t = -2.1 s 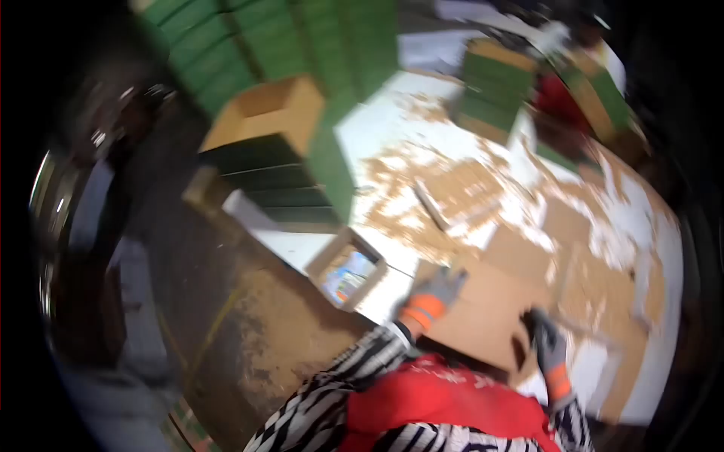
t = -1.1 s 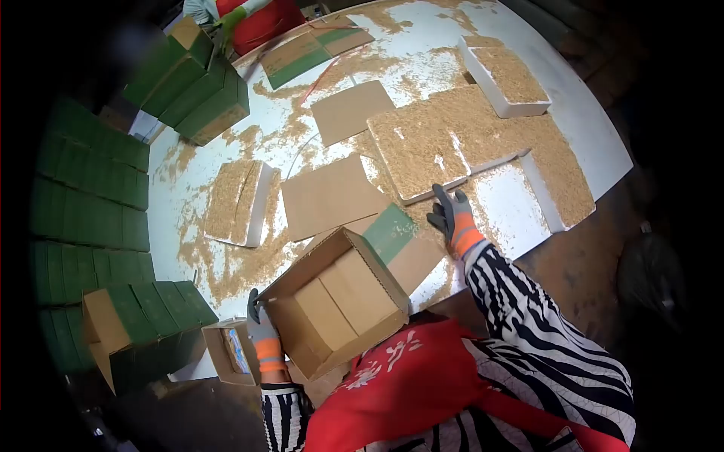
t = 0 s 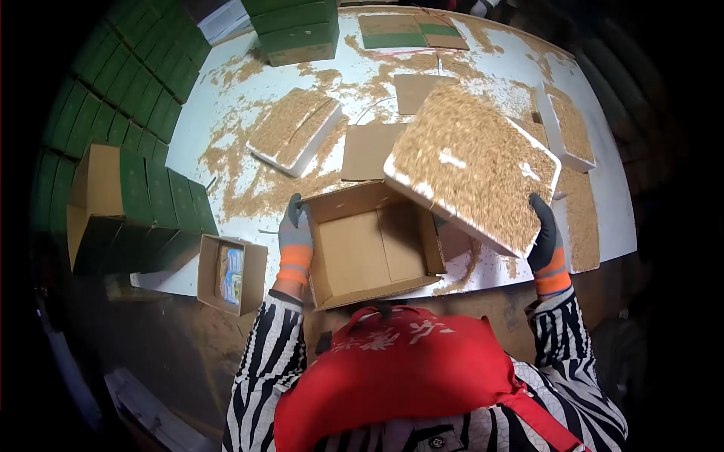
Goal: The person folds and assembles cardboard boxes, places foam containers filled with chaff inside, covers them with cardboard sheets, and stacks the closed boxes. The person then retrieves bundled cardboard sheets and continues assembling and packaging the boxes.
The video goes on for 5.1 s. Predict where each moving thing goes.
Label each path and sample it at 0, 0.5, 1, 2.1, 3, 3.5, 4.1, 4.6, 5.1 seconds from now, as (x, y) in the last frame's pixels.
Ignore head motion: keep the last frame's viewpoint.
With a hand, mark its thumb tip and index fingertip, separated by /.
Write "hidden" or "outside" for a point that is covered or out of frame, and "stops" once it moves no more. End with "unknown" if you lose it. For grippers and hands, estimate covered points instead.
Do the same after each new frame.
green and brown cardboard box: (371, 243) (376, 249) (380, 256) (382, 252) (377, 252) (378, 246) (86, 137) (79, 191) (79, 191)
white foam tray of chaff: (473, 167) (369, 251) (374, 255) (374, 255) hidden hidden hidden hidden hidden
brown cardboard sheet: (421, 92) (421, 92) (421, 92) (430, 115) (371, 255) (370, 250) (71, 127) hidden hidden
green and brown cardboard box: (452, 240) (452, 240) (452, 240) (452, 240) (452, 240) (452, 240) (452, 240) (452, 240) (369, 223)
left hand: (303, 210)/(299, 196) (294, 216)/(300, 207) (295, 218)/(299, 207) (215, 267)/(218, 271) (317, 270)/(311, 242) (334, 266)/(314, 246) (99, 266)/(94, 264) (100, 282)/(95, 278) (304, 249)/(306, 247)
right hand: (535, 199)/(519, 183) (408, 250)/(423, 212) (418, 147)/(420, 134) (469, 138)/(466, 130) (455, 232)/(447, 211) (419, 240)/(419, 213) (114, 106)/(127, 96) (155, 190)/(164, 164) (427, 201)/(449, 189)

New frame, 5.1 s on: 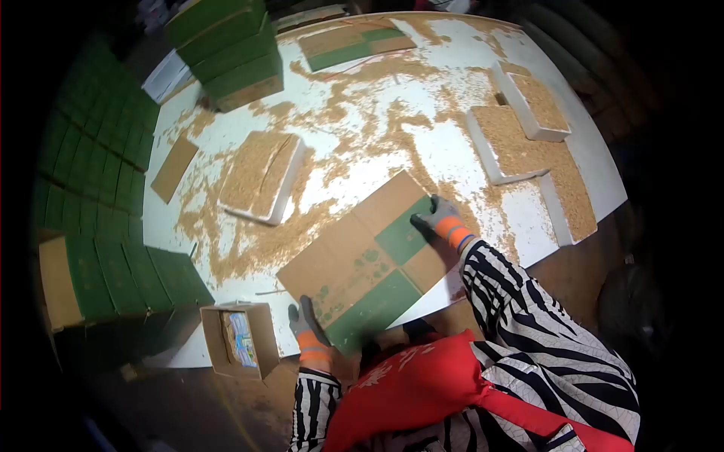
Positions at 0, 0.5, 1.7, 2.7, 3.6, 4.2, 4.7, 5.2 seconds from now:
green and brown cardboard box: (364, 260) (414, 242) (373, 303) (338, 274) (342, 285) (342, 279) (340, 275) (355, 280)
white foam tray of chaff: (262, 176) (262, 176) (262, 176) (262, 176) (263, 177) (321, 193) (351, 154) (355, 273)
left hand: (305, 299)/(306, 295) (299, 339)/(289, 314) (355, 315)/(338, 304) (244, 317)/(250, 297) (287, 302)/(271, 293) (281, 289)/(270, 287) (279, 281)/(264, 270) (288, 287)/(277, 271)
right hand: (415, 217)/(433, 198) (472, 183)/(464, 169) (432, 356)/(418, 333) (420, 249)/(409, 228) (284, 150)/(296, 135) (358, 169)/(360, 151) (428, 161)/(417, 126) (388, 284)/(390, 243)

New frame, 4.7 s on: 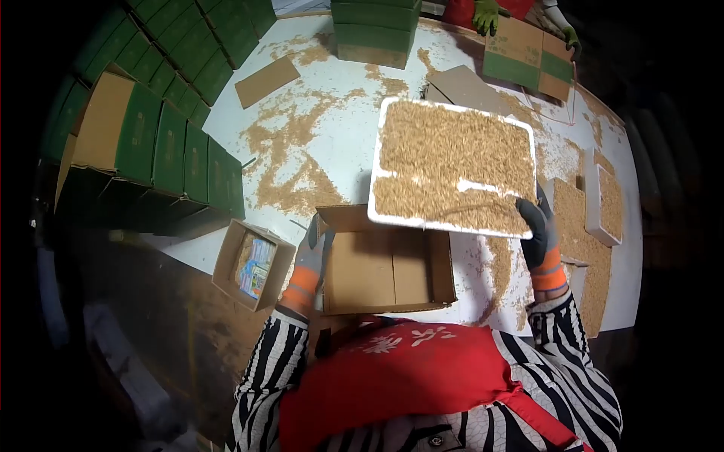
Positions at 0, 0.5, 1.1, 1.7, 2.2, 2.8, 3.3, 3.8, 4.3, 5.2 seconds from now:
green and brown cardboard box: (385, 260) (392, 270) (389, 267) (389, 267) (385, 296) (390, 260) (399, 261) (314, 51) (64, 118) (86, 113)
white foam tray of chaff: (455, 167) (397, 265) (384, 266) (384, 266) (384, 266) hidden hidden hidden hidden hidden
brown cardboard sheet: (466, 88) (466, 88) (466, 88) (455, 95) (385, 245) (379, 268) (404, 259) hidden hidden hidden
left hand: (329, 237)/(318, 219) (330, 245)/(326, 226) (265, 252)/(243, 242) (240, 260)/(241, 266) (324, 280)/(315, 257) (333, 264)/(323, 243) (371, 274)/(354, 252) (90, 256)/(78, 249) (90, 204)/(82, 194) (191, 287)/(177, 268)
right hand: (516, 211)/(521, 178) (433, 292)/(451, 259) (446, 182)/(449, 172) (478, 115)/(474, 105) (432, 283)/(421, 275) (417, 291)/(398, 259) (430, 263)/(441, 235) (393, 106)/(331, 107) (81, 95)/(104, 89) (364, 278)/(362, 273)

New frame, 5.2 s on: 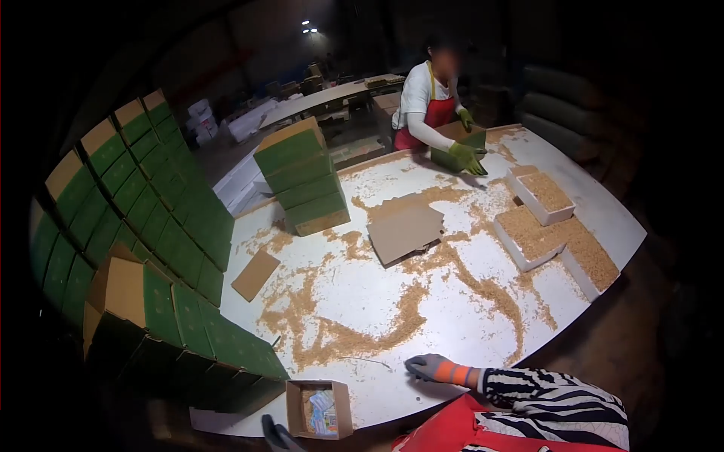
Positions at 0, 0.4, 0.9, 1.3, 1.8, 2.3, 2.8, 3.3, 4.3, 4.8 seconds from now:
left hand: (277, 427)/(259, 416) (438, 387)/(432, 377) (420, 394)/(419, 385) (451, 386)/(452, 378) (465, 393)/(465, 388) (607, 409)/(605, 407) (618, 425)/(614, 421) outside outside unknown
right hand: (407, 368)/(405, 369) (515, 368)/(510, 368) (495, 428)/(497, 421) outside/(495, 451) (527, 440)/(531, 428) outside outside outside (366, 439)/(370, 439) outside

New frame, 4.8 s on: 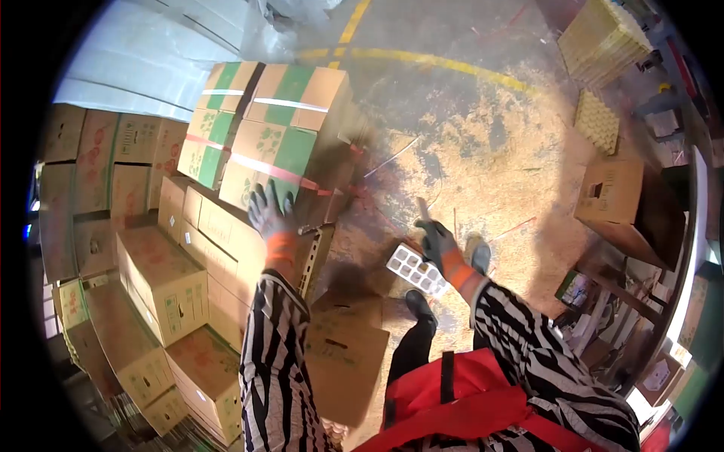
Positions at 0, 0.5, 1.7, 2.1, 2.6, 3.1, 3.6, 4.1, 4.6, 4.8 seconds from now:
small knife: (424, 212) (326, 193) (356, 196) (335, 228) (374, 138) (396, 243) (603, 322) hidden hidden hidden
pink and white plastic straps: (275, 172) (275, 172) (275, 172) (275, 172) (275, 172) (275, 172) (275, 172) (275, 172) (275, 172) (258, 172)
left hand: (287, 199)/(269, 181) (273, 166)/(255, 161) (271, 172)/(260, 165) (270, 174)/(261, 166) (275, 179)/(258, 175) (263, 176)/(250, 171) (363, 224)/(356, 207) (375, 305)/(370, 293) (299, 258)/(301, 250) (299, 231)/(295, 222)
right hand: (424, 226)/(416, 228) (337, 190)/(339, 197) (358, 202)/(356, 204) (341, 226)/(342, 226) (374, 155)/(374, 154) (396, 251)/(395, 253) (603, 321)/(602, 320) (620, 321)/(620, 319) (414, 107)/(410, 109) (353, 68)/(351, 84)

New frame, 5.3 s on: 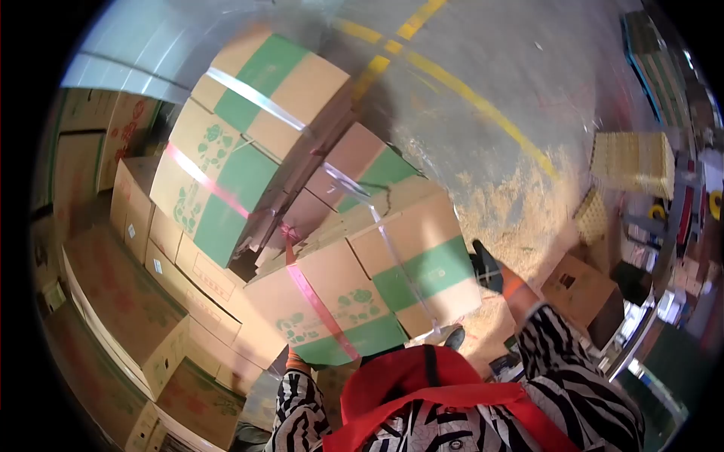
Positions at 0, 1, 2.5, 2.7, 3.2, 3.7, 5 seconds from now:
bundle of flattened green and brown boxes: (368, 282) outside outside outside outside outside outside
pink and white plastic straps: (320, 307) (530, 449) outside outside hidden hidden hidden
flattened green and brown box: hidden hidden hidden hidden outside outside (571, 438)
left hand: (304, 326)/(302, 318) (533, 433)/(532, 429) outside outside (618, 430)/(617, 420) outside outside
right hand: (475, 251)/(455, 264) outside outside outside outside outside outside

